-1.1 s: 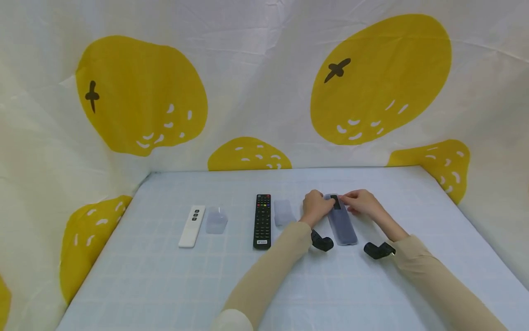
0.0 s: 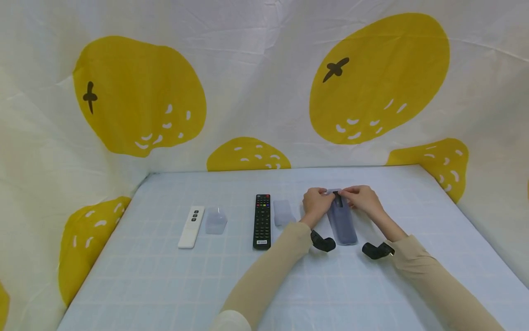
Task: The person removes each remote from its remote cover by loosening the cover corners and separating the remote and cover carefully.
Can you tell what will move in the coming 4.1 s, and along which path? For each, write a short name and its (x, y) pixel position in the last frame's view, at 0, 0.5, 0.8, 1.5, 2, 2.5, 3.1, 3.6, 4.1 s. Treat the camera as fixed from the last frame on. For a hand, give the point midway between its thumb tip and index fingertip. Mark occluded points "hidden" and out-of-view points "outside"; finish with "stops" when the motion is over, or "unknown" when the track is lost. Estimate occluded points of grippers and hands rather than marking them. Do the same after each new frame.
rounded black remote control: (341, 218) (342, 213) (342, 210) (340, 201) stops
large translucent remote cover: (341, 219) (342, 214) (342, 211) (339, 203) stops
left hand: (331, 193) (334, 186) (337, 183) (339, 175) (337, 175) (336, 177) (336, 179) (335, 181) (335, 184)
right hand: (343, 193) (346, 185) (348, 182) (354, 177) (355, 177) (356, 179) (356, 180) stops

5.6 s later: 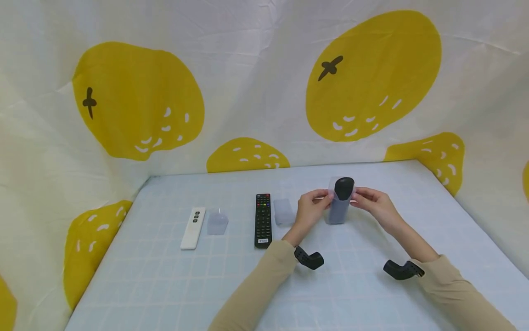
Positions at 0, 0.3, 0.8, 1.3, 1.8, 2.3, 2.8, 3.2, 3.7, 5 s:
rounded black remote control: (341, 200) (341, 201) (341, 202) (343, 203) (343, 205) (342, 205) (340, 202) (342, 203) (343, 205) (339, 213)
left hand: (333, 195) (333, 196) (332, 200) (333, 201) (333, 205) (332, 207) (333, 211) (333, 211) (331, 211) (332, 204)
right hand: (354, 193) (353, 197) (354, 200) (354, 202) (354, 206) (353, 207) (352, 203) (353, 212) (354, 215) (351, 209)

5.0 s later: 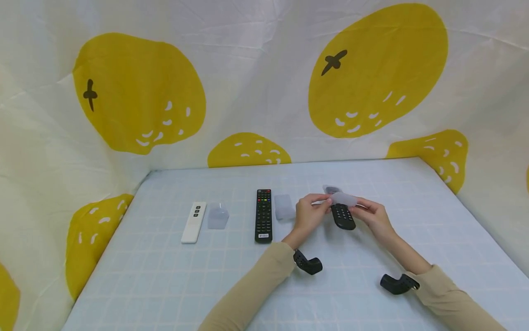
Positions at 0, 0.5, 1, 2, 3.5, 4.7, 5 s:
rounded black remote control: (340, 210) (343, 206) (343, 202) (348, 204) (345, 221) (336, 218) (334, 217)
right hand: (351, 206) (351, 206) (351, 204) (355, 207) (351, 214) (349, 197) (350, 193)

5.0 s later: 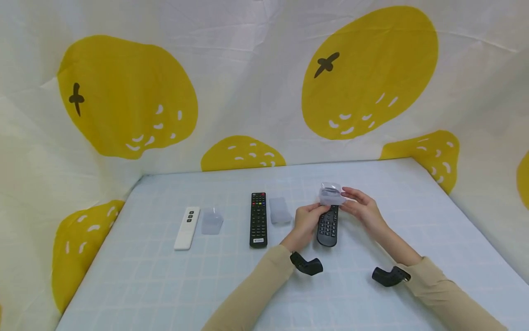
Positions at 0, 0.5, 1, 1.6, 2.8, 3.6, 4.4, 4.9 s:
large translucent remote cover: (331, 195) (332, 193) (333, 192) (333, 199) (336, 194) (334, 195) (338, 185) (343, 177)
left hand: (329, 206) (330, 206) (330, 207) (331, 212) (333, 215) (329, 212) (335, 216) (329, 214)
right hand: (345, 195) (341, 193) (344, 191) (343, 189) (345, 179) (337, 185) (344, 176) (353, 172)

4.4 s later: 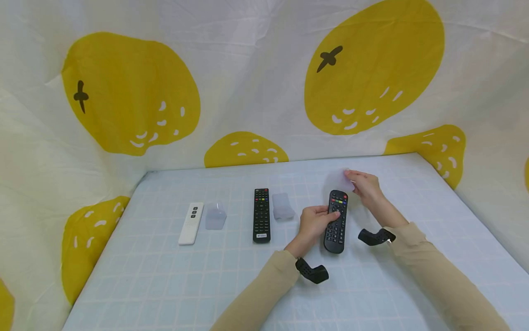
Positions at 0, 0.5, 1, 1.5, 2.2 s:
large translucent remote cover: (341, 181) (346, 173) (347, 179) (350, 198) (356, 209)
left hand: (338, 212) (332, 210) (325, 207) (325, 205) (328, 202)
right hand: (347, 172) (357, 168) (356, 174) (357, 192) (363, 202)

